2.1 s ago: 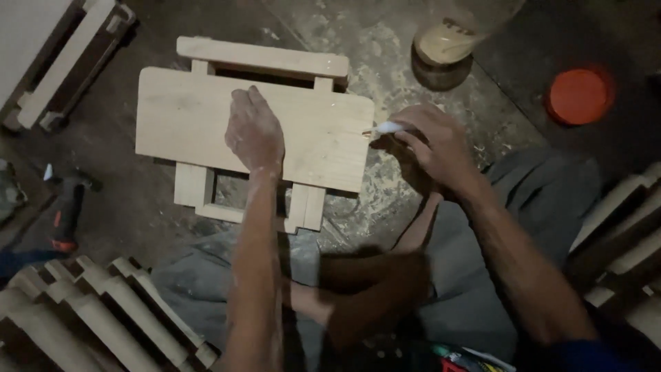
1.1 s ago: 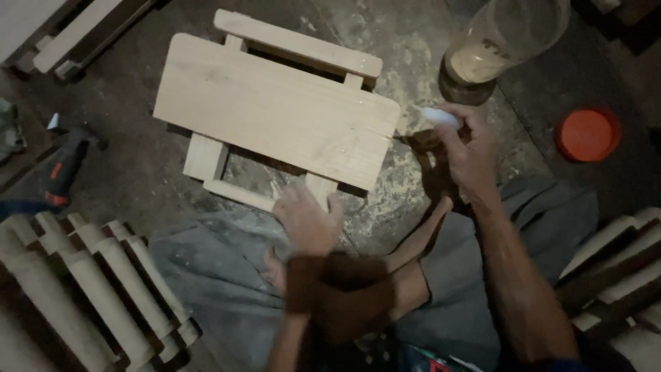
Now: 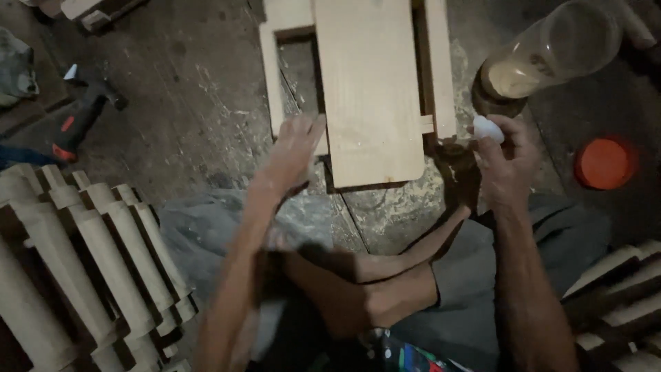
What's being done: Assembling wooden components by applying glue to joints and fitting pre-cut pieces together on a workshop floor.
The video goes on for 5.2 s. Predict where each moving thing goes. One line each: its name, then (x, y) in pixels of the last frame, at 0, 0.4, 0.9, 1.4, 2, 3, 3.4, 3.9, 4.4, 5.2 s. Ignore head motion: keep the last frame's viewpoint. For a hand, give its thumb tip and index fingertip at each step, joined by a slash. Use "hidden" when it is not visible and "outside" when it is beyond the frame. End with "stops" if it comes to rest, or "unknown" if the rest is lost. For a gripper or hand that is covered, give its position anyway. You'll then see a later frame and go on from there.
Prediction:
folding wooden stool: (365, 77) (376, 74) (374, 83) (371, 82) (375, 78) outside outside outside outside (404, 44)
small white glue bottle: (487, 130) (447, 141) (396, 161) (379, 161) (414, 143) (603, 114) (544, 94) (538, 86) (530, 95) (586, 124)
left hand: (305, 141)/(322, 114) (306, 112)/(319, 84) (308, 147)/(301, 150) (317, 149)/(310, 146) (328, 142)/(323, 145) outside/(388, 26) outside/(394, 31) outside/(389, 31) outside/(390, 38) (342, 100)/(339, 107)
right hand: (485, 135)/(493, 118) (446, 152)/(447, 135) (406, 165)/(396, 152) (388, 162)/(378, 152) (414, 147)/(417, 135) (586, 121)/(638, 100) (547, 105)/(578, 79) (549, 100)/(577, 77) (545, 108)/(556, 88) (569, 146)/(606, 110)

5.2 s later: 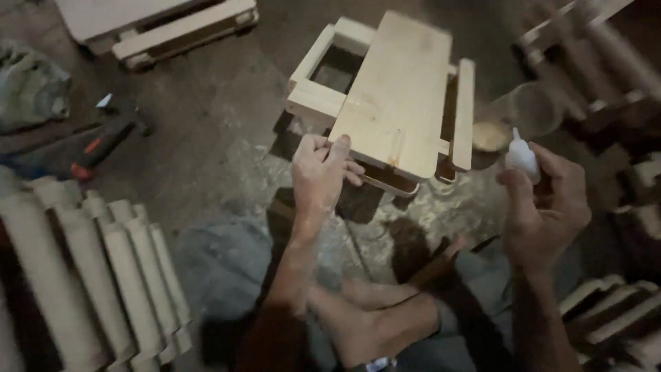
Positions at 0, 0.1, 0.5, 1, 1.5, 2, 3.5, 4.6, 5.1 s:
folding wooden stool: (390, 101) (387, 106) (373, 130) (370, 136) stops
small white glue bottle: (522, 159) (491, 167) (400, 201) (384, 206) (384, 205) (385, 206) (380, 205) (384, 198) (387, 196)
left hand: (342, 139)/(337, 146) (333, 158)/(328, 163) (321, 195)/(315, 195) (322, 194)/(315, 195) (330, 194)/(323, 190) stops
right hand: (513, 175)/(532, 149) (484, 181)/(497, 159) (397, 206)/(402, 195) (390, 208)/(384, 199) (393, 207)/(384, 198) (392, 208)/(386, 198) (392, 208)/(380, 198) (395, 201)/(383, 193) (397, 206)/(391, 191)

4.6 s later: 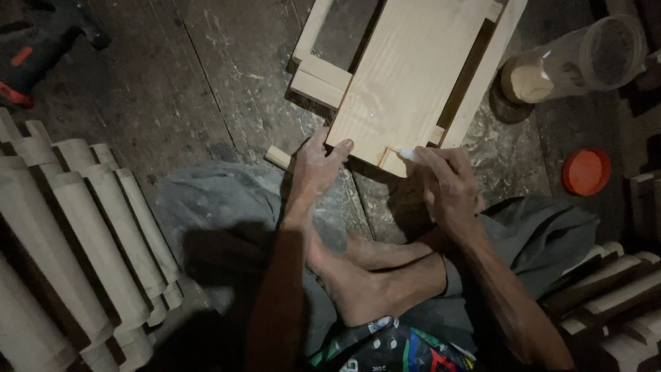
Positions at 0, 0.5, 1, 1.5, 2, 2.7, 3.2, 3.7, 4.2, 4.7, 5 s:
small white glue bottle: (411, 155) (413, 151) (415, 147) (412, 151) (416, 141) (420, 136) (421, 133) (427, 123) (430, 120) (434, 114) (436, 111)
left hand: (345, 141)/(337, 135) (345, 142)/(337, 137) (346, 144)/(339, 141) (345, 144)/(338, 142) (345, 146)/(337, 141) (344, 146)/(335, 146) (344, 147)/(333, 142) (344, 147)/(336, 146) stops
right hand: (423, 160)/(412, 149) (423, 165)/(421, 147) (424, 148)/(422, 138) (421, 155)/(415, 139) (426, 147)/(423, 134) (428, 139)/(425, 124) (433, 135)/(428, 123) (437, 128)/(434, 116) (438, 124)/(437, 113) (445, 118)/(439, 106) (444, 111)/(440, 107)

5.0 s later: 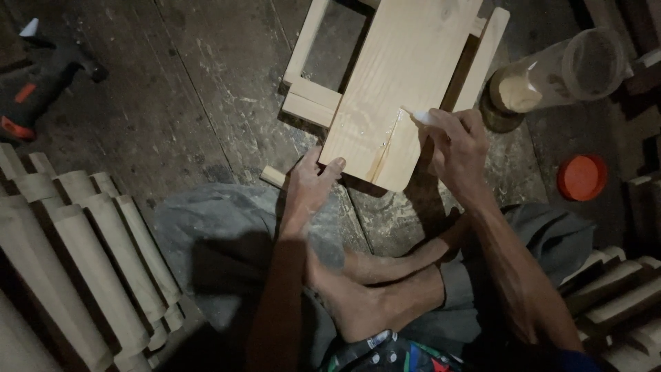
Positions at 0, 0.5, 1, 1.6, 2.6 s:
small white glue bottle: (424, 118) (427, 111) (429, 105) (433, 97) (498, 127)
left hand: (339, 159)/(330, 159) (338, 159)/(329, 157) (338, 159)/(328, 151) (338, 161)/(329, 158) (332, 159)/(323, 146)
right hand: (432, 117)/(429, 114) (436, 117)/(433, 104) (438, 109)/(433, 95) (441, 100)/(439, 91) (483, 135)/(504, 113)

